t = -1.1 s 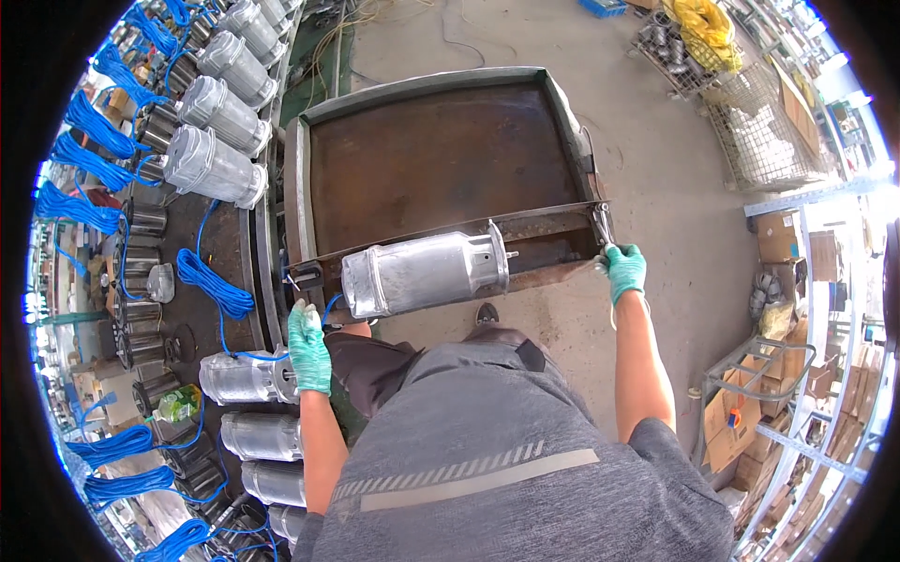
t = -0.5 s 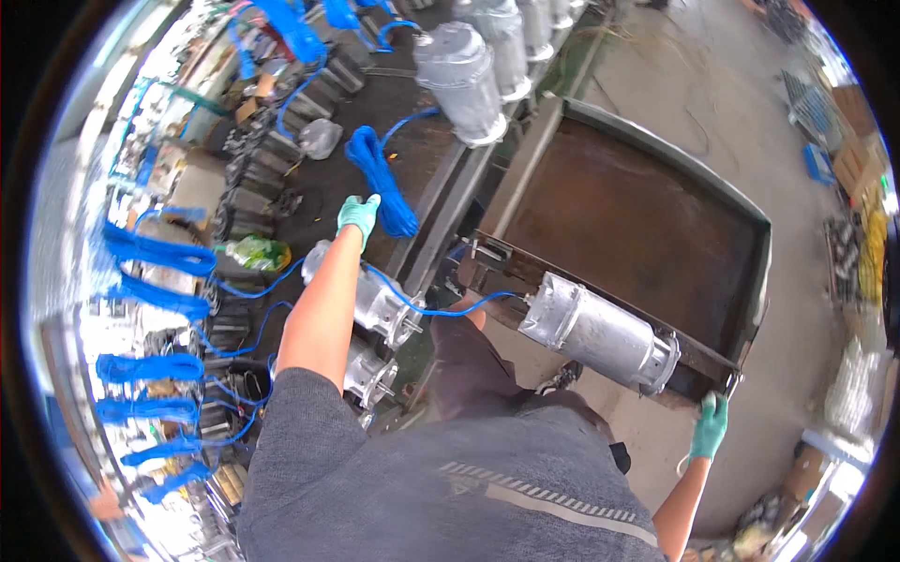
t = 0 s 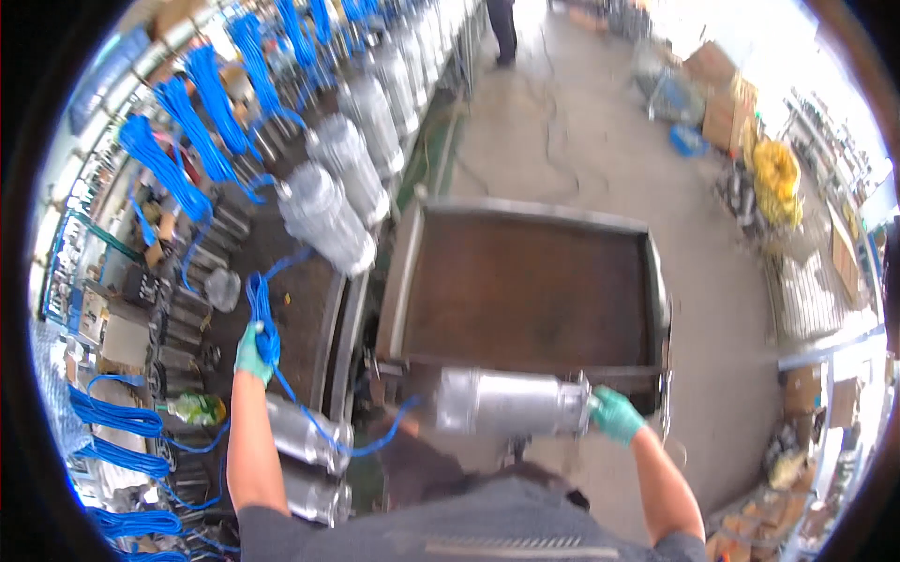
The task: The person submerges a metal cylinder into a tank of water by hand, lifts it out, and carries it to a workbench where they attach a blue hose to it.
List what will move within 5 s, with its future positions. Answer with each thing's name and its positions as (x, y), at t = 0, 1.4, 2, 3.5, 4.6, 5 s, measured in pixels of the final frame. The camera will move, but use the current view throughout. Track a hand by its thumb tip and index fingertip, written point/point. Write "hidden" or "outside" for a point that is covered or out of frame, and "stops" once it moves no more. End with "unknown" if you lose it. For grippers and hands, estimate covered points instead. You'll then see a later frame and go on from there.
silver metal cylinder (pump motor housing): (509, 402) (298, 365) (296, 372) stops
coiled blue cable bundle: (263, 320) (118, 288) (124, 372) (105, 331) (110, 311) (110, 311)
left hand: (260, 322)/(262, 332) (72, 277)/(71, 260) (193, 383)/(160, 367) (145, 352)/(134, 359) (423, 332)/(419, 321) (436, 327)/(430, 329)
right hand: (585, 403)/(590, 399) (349, 366)/(361, 383) (352, 373)/(361, 375) (446, 393)/(448, 400) (599, 341)/(602, 327) (595, 339)/(598, 337)

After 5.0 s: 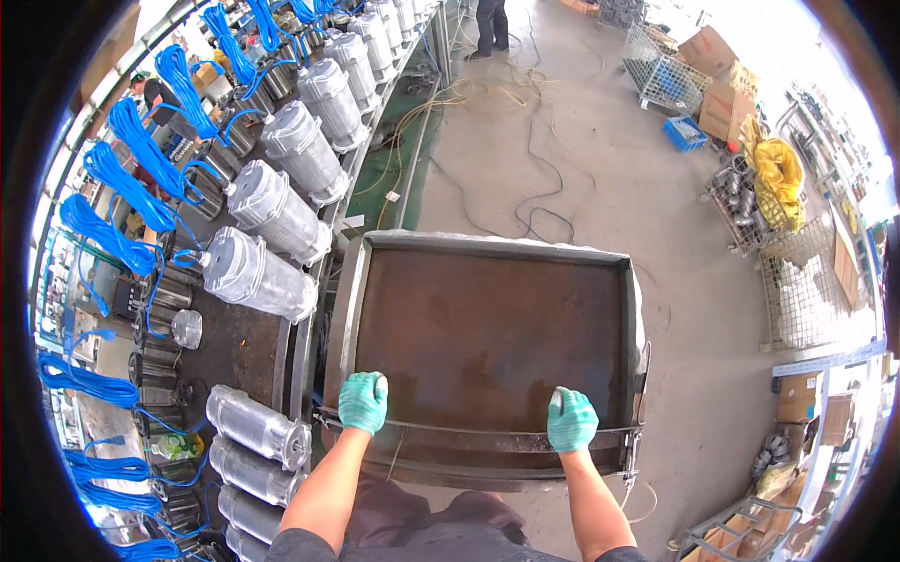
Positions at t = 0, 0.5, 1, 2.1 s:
rusty rectangular metal water tank: (489, 351) (486, 344) (489, 299) (495, 228)
left hand: (383, 381)/(379, 380) (384, 361)/(380, 363) (395, 311)/(387, 318) (418, 216)/(407, 225)
right hand: (556, 396)/(561, 391) (557, 383)/(560, 383) (565, 324)/(569, 329) (575, 223)/(584, 236)

